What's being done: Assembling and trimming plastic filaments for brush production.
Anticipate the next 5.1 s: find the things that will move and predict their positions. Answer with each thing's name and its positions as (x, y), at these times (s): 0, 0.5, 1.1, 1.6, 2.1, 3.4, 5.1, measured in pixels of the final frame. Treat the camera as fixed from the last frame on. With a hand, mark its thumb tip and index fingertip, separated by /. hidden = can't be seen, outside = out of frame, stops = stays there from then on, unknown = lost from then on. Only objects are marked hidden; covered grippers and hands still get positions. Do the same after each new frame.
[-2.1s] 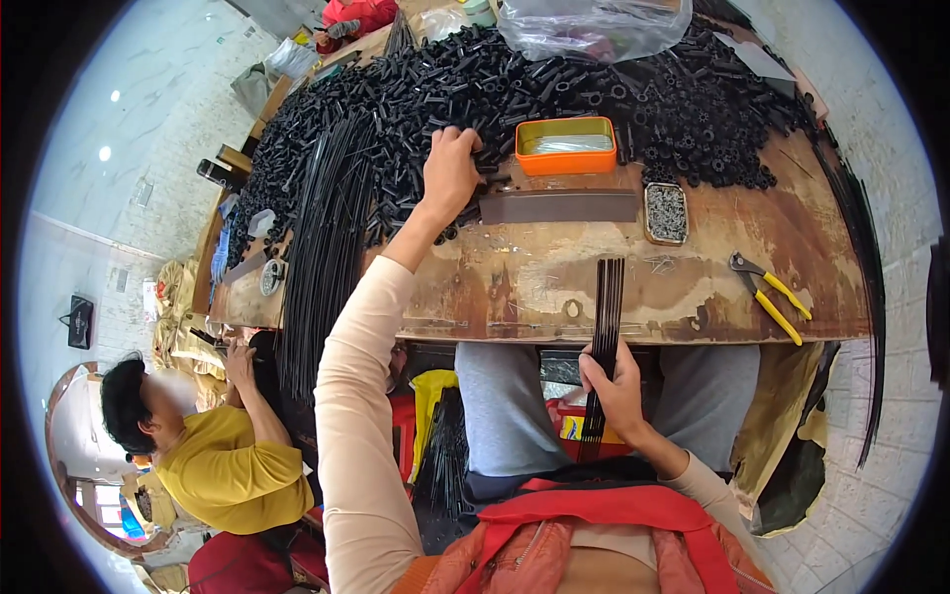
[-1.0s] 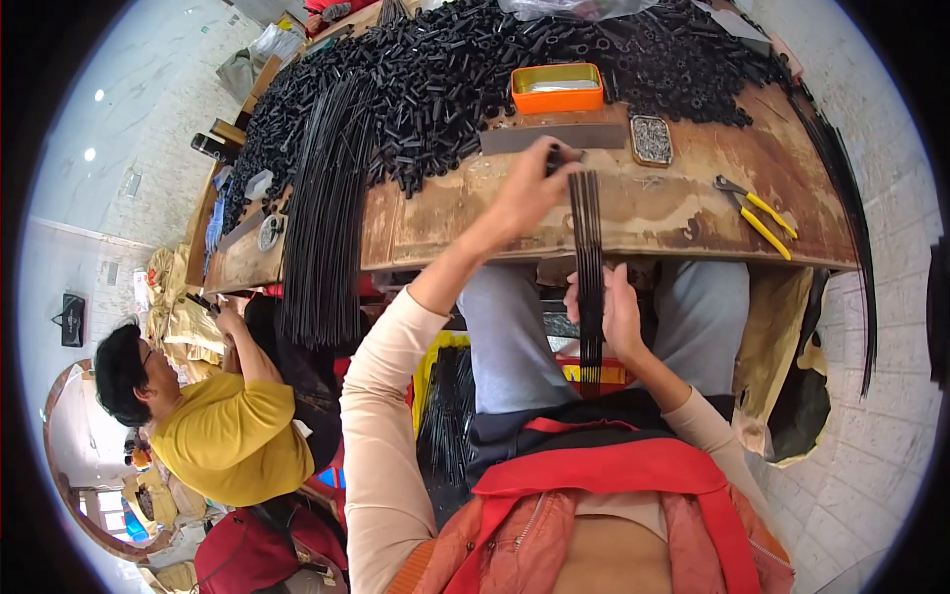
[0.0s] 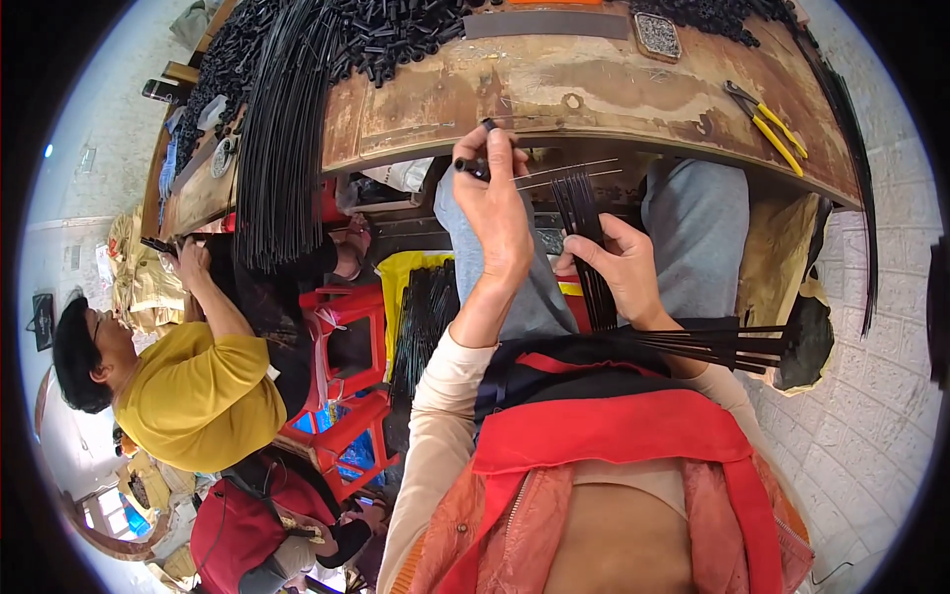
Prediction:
long black plastic sleeve: (473, 169) (491, 194) (496, 194) (495, 190) (493, 191) (485, 198) (514, 213)
small black plastic hub: (491, 131) (520, 161) (527, 158) (526, 160) (525, 157) (531, 161) (553, 174)
left hand: (495, 134)/(497, 131) (509, 162)/(524, 152) (520, 163)/(520, 138) (522, 163)/(529, 150) (519, 162)/(517, 135) (525, 171)/(529, 158) (550, 191)/(560, 179)

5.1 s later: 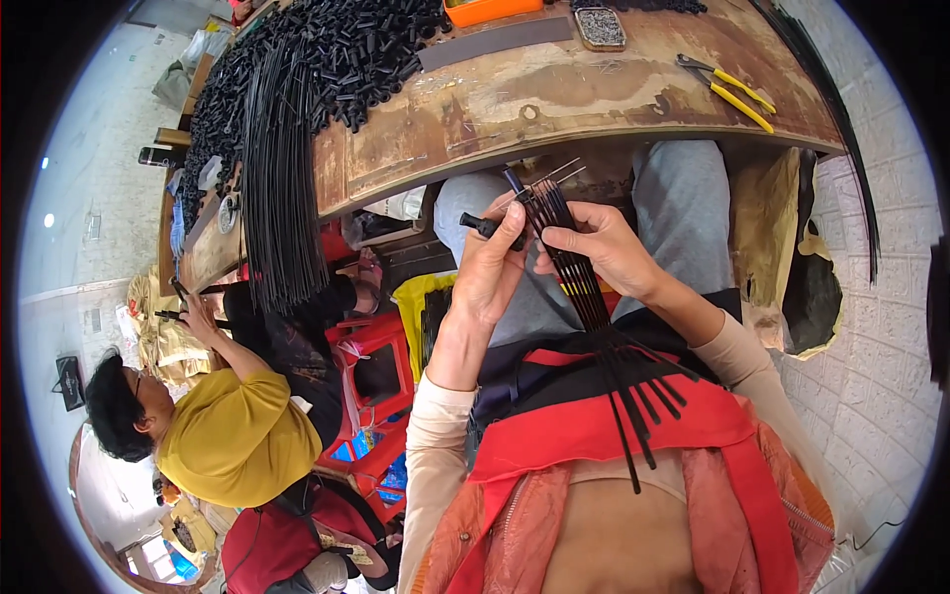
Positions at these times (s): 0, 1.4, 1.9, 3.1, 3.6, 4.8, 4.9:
bundle of thin black rods: (574, 270) (580, 282) (580, 285) (583, 279) (576, 277) (536, 263) (536, 264)
long black plastic sleeve: (488, 230) (498, 254) (509, 183) (515, 168) (507, 176) (459, 166) (459, 164)
small black plastic hub: (518, 187) (535, 211) hidden (538, 204) (526, 207) hidden hidden
left hand: (516, 204)/(528, 189) (531, 231)/(542, 201) (549, 183)/(571, 153) (530, 184)/(515, 158) (528, 223)/(508, 216) (482, 210)/(470, 188) (480, 209)/(471, 187)
right hand: (550, 231)/(541, 235) (565, 245)/(544, 237) (563, 243)/(547, 242) (566, 232)/(546, 226) (558, 231)/(535, 224) (526, 225)/(510, 210) (524, 224)/(509, 211)

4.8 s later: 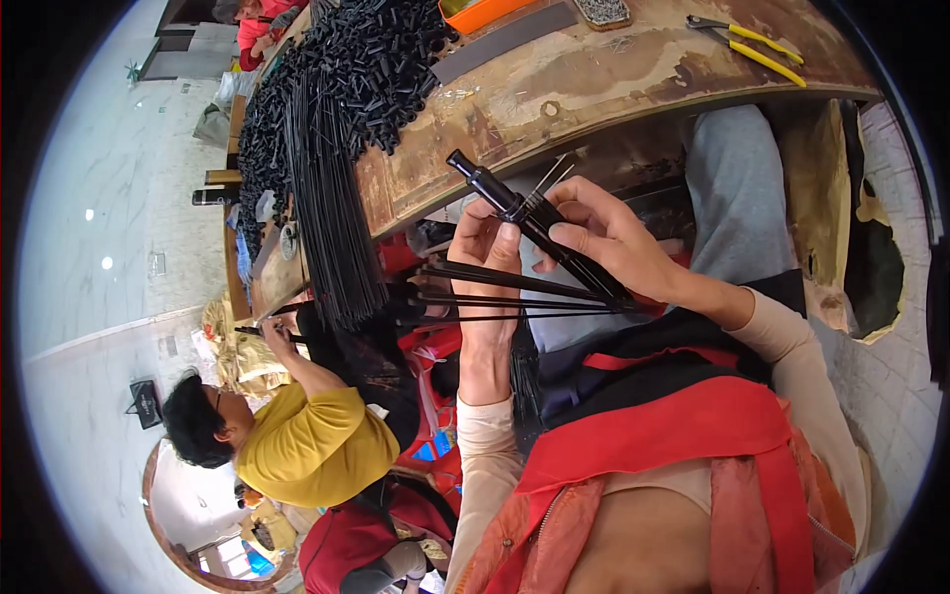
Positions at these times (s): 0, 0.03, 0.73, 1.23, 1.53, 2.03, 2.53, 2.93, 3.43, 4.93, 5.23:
bundle of thin black rods: (572, 267) (572, 268) (556, 250) (556, 248) (547, 245) (543, 242) (547, 247) (558, 250) (559, 229) (554, 238) (553, 237)
long black plastic sleeve: (481, 180) (480, 178) (459, 166) (463, 166) (459, 167) (457, 173) (454, 189) (460, 192) (488, 138) stops
left hand: (510, 221)/(497, 200) (507, 220)/(497, 199) (491, 216)/(484, 185) (493, 219)/(485, 183) (486, 214)/(482, 191) (488, 220)/(480, 192) (490, 233)/(484, 201) (501, 227)/(489, 192) (499, 188)/(521, 171) (524, 182)/(516, 172) (519, 184)/(515, 171)
right hand: (555, 230)/(540, 215) (553, 229)/(539, 216) (535, 216)/(529, 214) (532, 214)/(532, 216) (530, 210)/(530, 214) (531, 213)/(528, 213) (530, 218)/(525, 224) (538, 225)/(532, 228) (560, 196)/(551, 192) (546, 192)/(538, 184) (543, 190)/(534, 182)

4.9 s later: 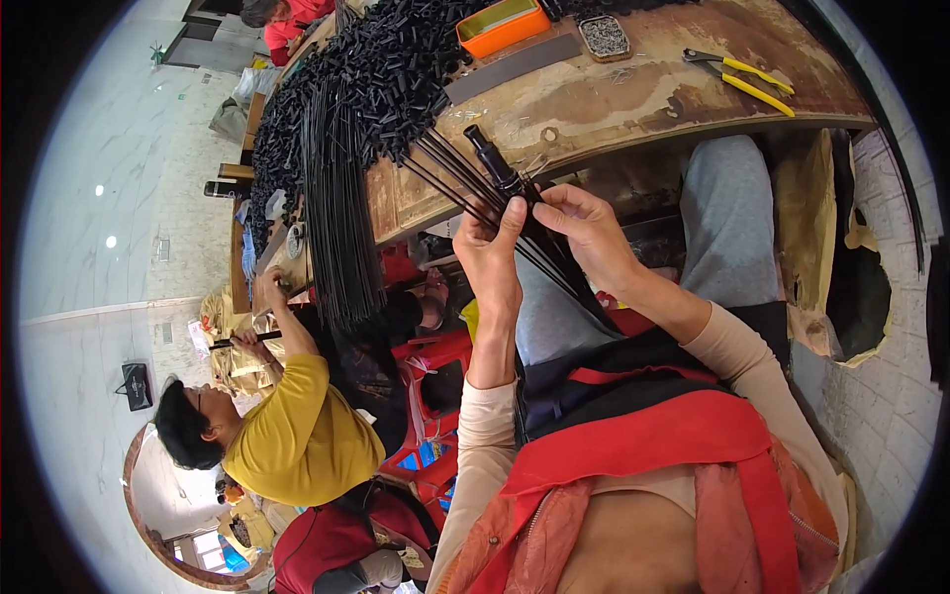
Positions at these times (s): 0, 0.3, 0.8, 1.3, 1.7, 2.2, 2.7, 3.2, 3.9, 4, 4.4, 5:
long black plastic sleeve: (493, 159) (489, 159) (490, 164) (487, 163) (492, 162) (516, 168) (499, 165) (494, 168) (492, 176) (490, 174) (481, 171) (493, 177)
left hand: (521, 199)/(515, 190) (516, 200)/(514, 189) (518, 201)/(516, 187) (516, 201)/(515, 190) (518, 201)/(522, 194) (542, 213)/(547, 197) (525, 211)/(534, 199) (527, 211)/(532, 202) (529, 209)/(523, 207) (527, 208)/(519, 205) (533, 205)/(526, 198) (543, 209)/(540, 202)
right hand: (542, 210)/(534, 202) (539, 208)/(531, 201) (540, 217)/(534, 210) (538, 217)/(534, 209) (543, 216)/(542, 210) (524, 176)/(499, 148) (556, 243)/(555, 224) (547, 228)/(549, 221) (549, 232)/(543, 221) (547, 228)/(541, 217) (545, 230)/(543, 215) (549, 228)/(553, 226)

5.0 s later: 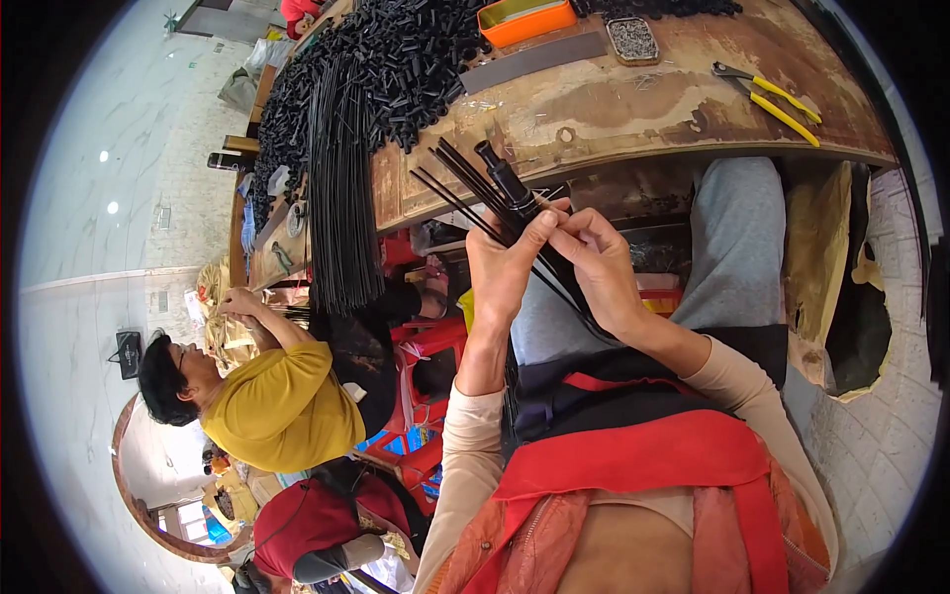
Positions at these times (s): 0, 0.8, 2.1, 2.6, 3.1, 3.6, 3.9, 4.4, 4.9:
bundle of thin black rods: (546, 260) (540, 269) (535, 278) (549, 275) (571, 245) (551, 266) (551, 285) (545, 274) (548, 274)
long black plastic sleeve: (503, 175) (492, 189) (485, 201) (500, 198) (563, 196) (532, 210) (531, 220) stops
yellow-handled cutting pliers: (766, 97) (766, 97) (766, 97) (766, 97) (764, 94) (711, 207) (667, 278) (658, 272) (643, 261)
left hand: (553, 214)/(550, 206) (546, 230)/(552, 218) (538, 237)/(551, 223) (552, 228)/(569, 226) (599, 235)/(607, 253) (589, 250)/(590, 238) (585, 270)/(597, 232) stops
right hand: (557, 233)/(561, 231) (553, 244)/(556, 245) (549, 247)/(537, 245) (560, 240)/(534, 239) (776, 110)/(783, 77) (703, 212)/(693, 216) (676, 281)/(641, 236) (686, 266)/(647, 226) (652, 245)/(618, 205)

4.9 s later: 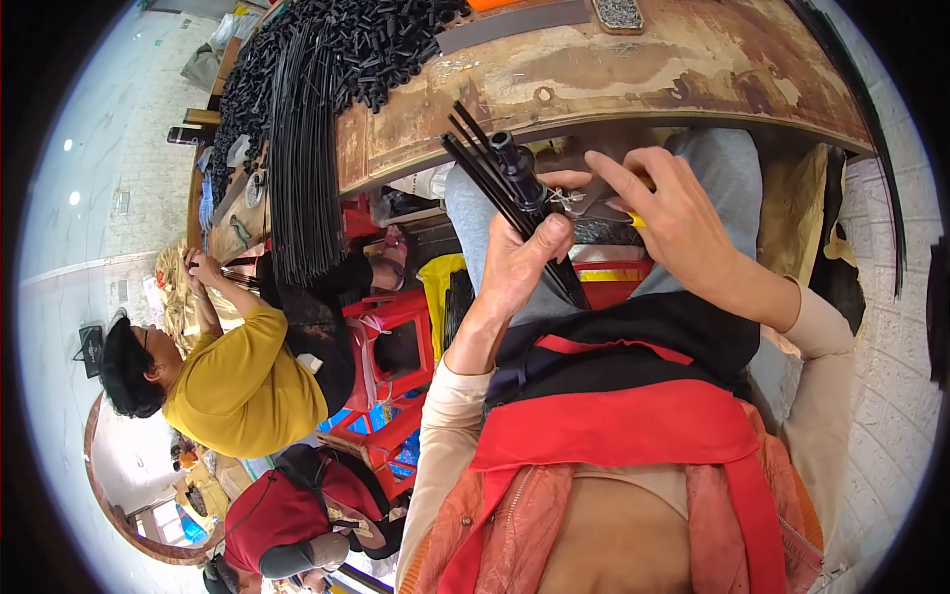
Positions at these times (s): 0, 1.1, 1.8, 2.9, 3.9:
yellow-handled cutting pliers: (631, 211) (645, 243) (635, 202) (620, 218) (619, 222)
left hand: (566, 218)/(579, 182) (575, 233)/(592, 182) (566, 210)/(585, 179) (560, 204)/(562, 170) (554, 219)/(566, 209)
right hand: (633, 203)/(601, 159) (671, 291)/(666, 254) (645, 226)/(650, 192) (622, 234)/(642, 262) (631, 242)/(658, 255)

